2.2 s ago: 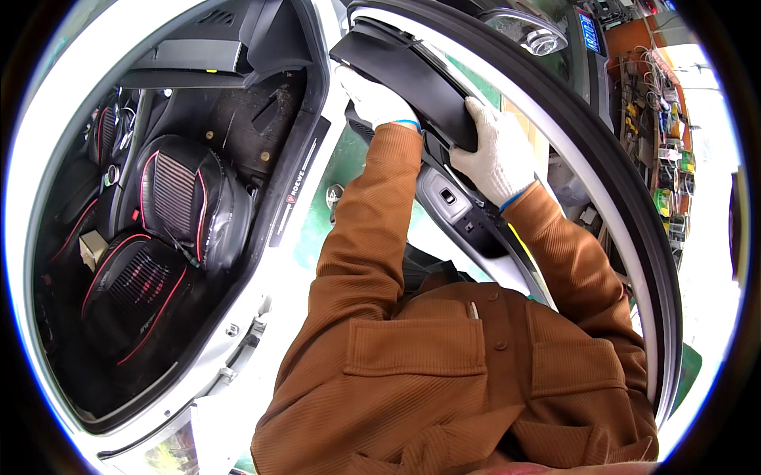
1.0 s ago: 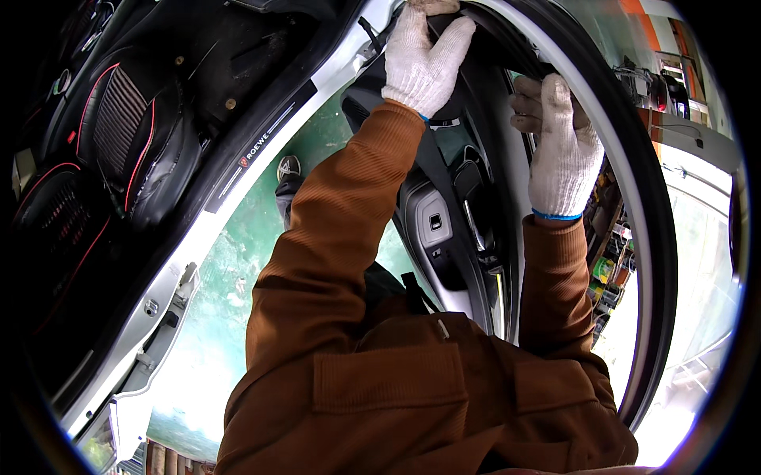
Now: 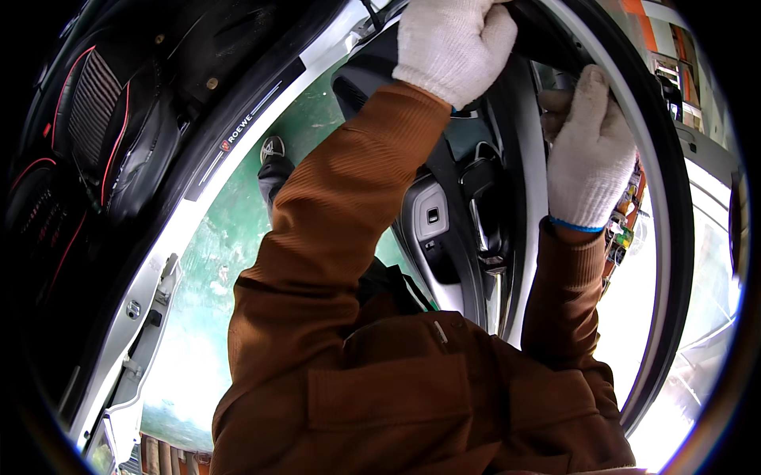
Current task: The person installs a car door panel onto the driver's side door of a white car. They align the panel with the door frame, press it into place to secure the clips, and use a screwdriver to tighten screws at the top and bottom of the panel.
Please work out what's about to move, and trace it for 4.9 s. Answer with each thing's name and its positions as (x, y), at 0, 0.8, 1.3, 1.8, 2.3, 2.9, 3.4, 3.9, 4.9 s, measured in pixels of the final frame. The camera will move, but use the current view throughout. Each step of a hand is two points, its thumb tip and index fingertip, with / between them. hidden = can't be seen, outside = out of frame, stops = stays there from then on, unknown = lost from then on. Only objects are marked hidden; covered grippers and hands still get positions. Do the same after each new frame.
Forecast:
black car door trim panel: (461, 208) (477, 209) (477, 102) (480, 65) (477, 124) (485, 196) (464, 199) (460, 194) (441, 188)
left hand: (508, 4)/outside outside (479, 38)/(455, 29) (496, 32)/(477, 32) (486, 35)/(452, 16) (490, 43)/outside (228, 189)/(237, 206) (292, 107)/(292, 111) (327, 72)/(337, 90)
right hand: (588, 72)/(559, 85) (558, 64)/(543, 77) (550, 66)/(545, 70) (523, 79)/(521, 72) (523, 65)/(522, 65) (524, 66)/(537, 51) (505, 192)/(540, 160) (504, 201)/(554, 156) (493, 209)/(543, 161)

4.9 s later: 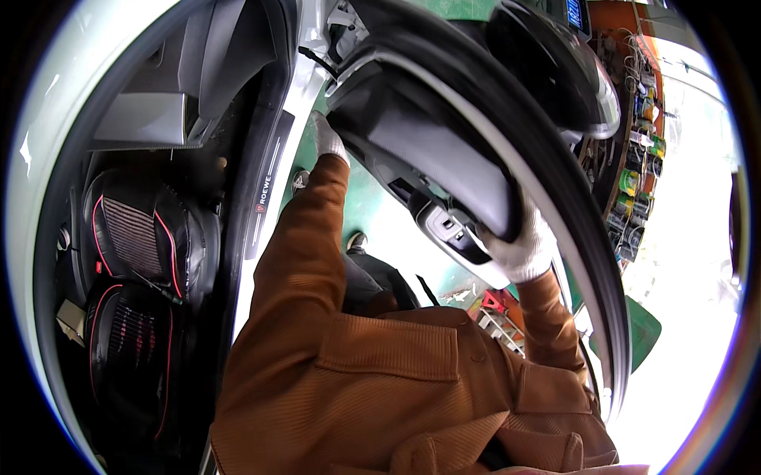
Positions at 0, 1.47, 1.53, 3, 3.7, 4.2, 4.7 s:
black car door trim panel: (446, 196) (484, 258) (474, 251) (443, 212) (435, 213) (218, 157) (218, 157)
long screwdriver with dark green handle: hidden hidden hidden (157, 278) (160, 284) (137, 238) (128, 202)
left hand: (313, 114)/(330, 119) (267, 279)/(270, 283) (267, 281)/(269, 284) (173, 275)/(169, 280) (175, 285)/(168, 289) (154, 243)/(141, 239) (138, 205)/(128, 208)
right hand: (481, 227)/(516, 173) (542, 282)/(572, 273) (544, 278)/(572, 269) (550, 196)/(577, 187) (551, 201)/(579, 187) (403, 235)/(404, 216) (247, 125)/(249, 124)

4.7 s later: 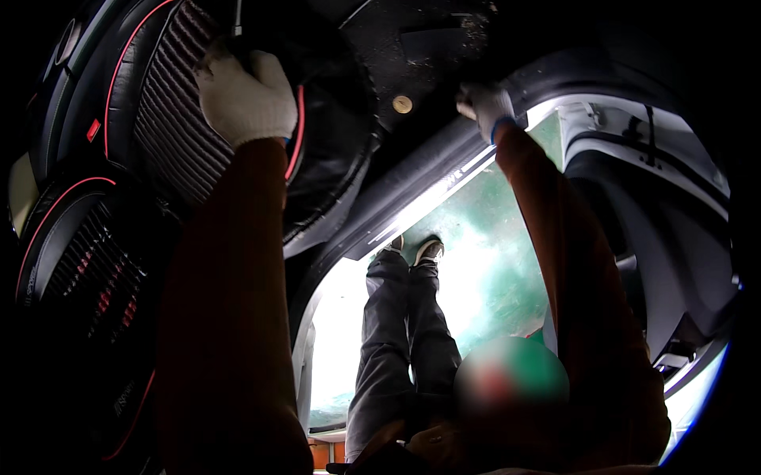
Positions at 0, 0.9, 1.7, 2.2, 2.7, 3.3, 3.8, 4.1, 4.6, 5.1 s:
long screwdriver with dark green handle: (238, 30) (263, 49) (260, 42) (270, 45) (269, 47) (231, 33) (459, 275) (538, 405) (576, 414) (594, 406)
small flat black trim cover: (433, 45) (432, 22) (410, 65) (410, 65) (410, 65) (410, 65) (410, 65) (410, 65) hidden hidden
left hand: (254, 50)/(228, 41) (266, 68)/(248, 60) (269, 54)/(247, 53) (282, 60)/(255, 55) (284, 55)/(255, 50) (249, 57)/(222, 49) (433, 304)/(426, 309) (479, 414)/(476, 402) (539, 409)/(554, 390) (580, 392)/(579, 390)
right hand: (458, 89)/(457, 89) (449, 19)/(450, 20) (449, 49)/(452, 48) outside outside (439, 292)/(436, 288) (493, 408)/(495, 401) (512, 441)/(516, 437) (544, 464)/(550, 456) (573, 445)/(593, 424)

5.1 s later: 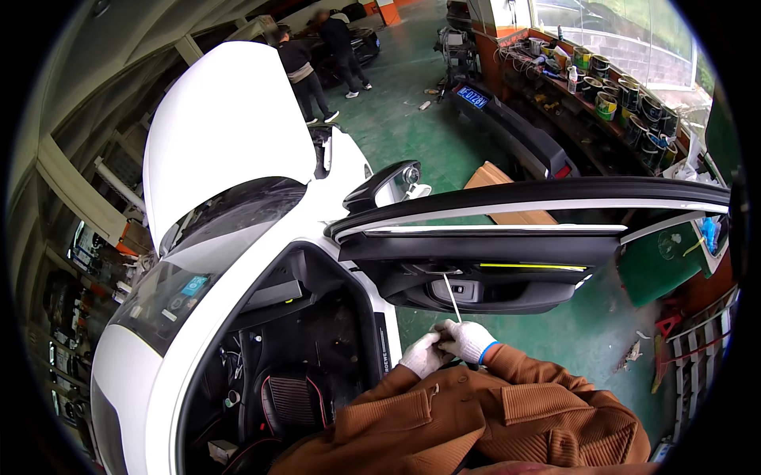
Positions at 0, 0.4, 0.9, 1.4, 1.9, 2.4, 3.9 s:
long screwdriver with dark green handle: (458, 317) (458, 321) (436, 345) (451, 370) (484, 379) (471, 364) (465, 379)
left hand: (436, 333)/(446, 330) (434, 326)/(438, 332) (409, 302)/(416, 310) (436, 328)/(443, 335) (471, 329)/(475, 335) (455, 320)/(459, 325) (440, 323)/(444, 330)
right hand: (441, 345)/(438, 328) (433, 346)/(446, 336) (422, 369)/(429, 366) (440, 384)/(437, 385) (482, 397)/(490, 382) (472, 378)/(479, 367) (464, 395)/(469, 386)

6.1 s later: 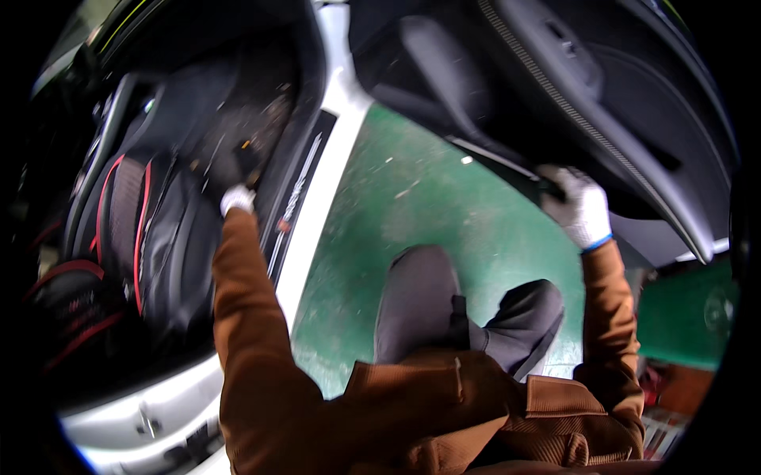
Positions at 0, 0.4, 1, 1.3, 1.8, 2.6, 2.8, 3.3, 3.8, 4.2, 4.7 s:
black car door trim panel: (577, 95) (577, 95) (577, 95) (602, 110) (593, 106) (588, 94) (585, 86) (582, 99) (611, 94) (562, 88) (581, 78)
long screwdriver with dark green handle: (523, 173) (511, 169) (643, 318) (536, 395) hidden hidden hidden hidden hidden hidden hidden
left hand: (236, 199)/(227, 197) (231, 203)/(228, 203) (360, 151)/(358, 133) (574, 217)/(570, 185) (541, 198)/(539, 172) (540, 210)/(533, 186) (545, 203)/(540, 178) (542, 210)/(536, 186) (547, 179)/(540, 155) (559, 222)/(552, 193) (542, 205)/(543, 173)
right hand: (544, 189)/(536, 164) (536, 193)/(532, 172) (564, 311)/(576, 301) (501, 379)/(502, 377) (567, 215)/(579, 198) (552, 228)/(570, 211) (559, 218)/(578, 200) (554, 224)/(573, 208) (560, 195)/(579, 175) (571, 229)/(587, 205) unknown

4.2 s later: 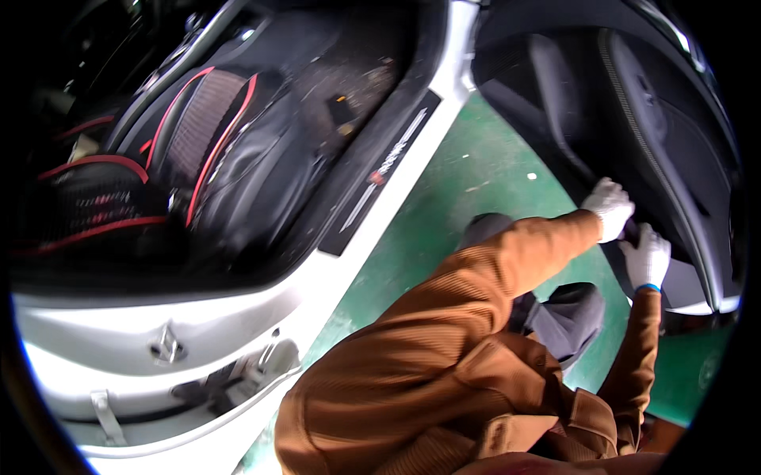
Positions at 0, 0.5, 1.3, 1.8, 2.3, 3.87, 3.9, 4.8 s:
black car door trim panel: (636, 137) (650, 130) (632, 124) (651, 132) (641, 140) (649, 132) (649, 129) (676, 85)
left hand: (615, 236)/(614, 213) (607, 219)/(611, 196) unknown

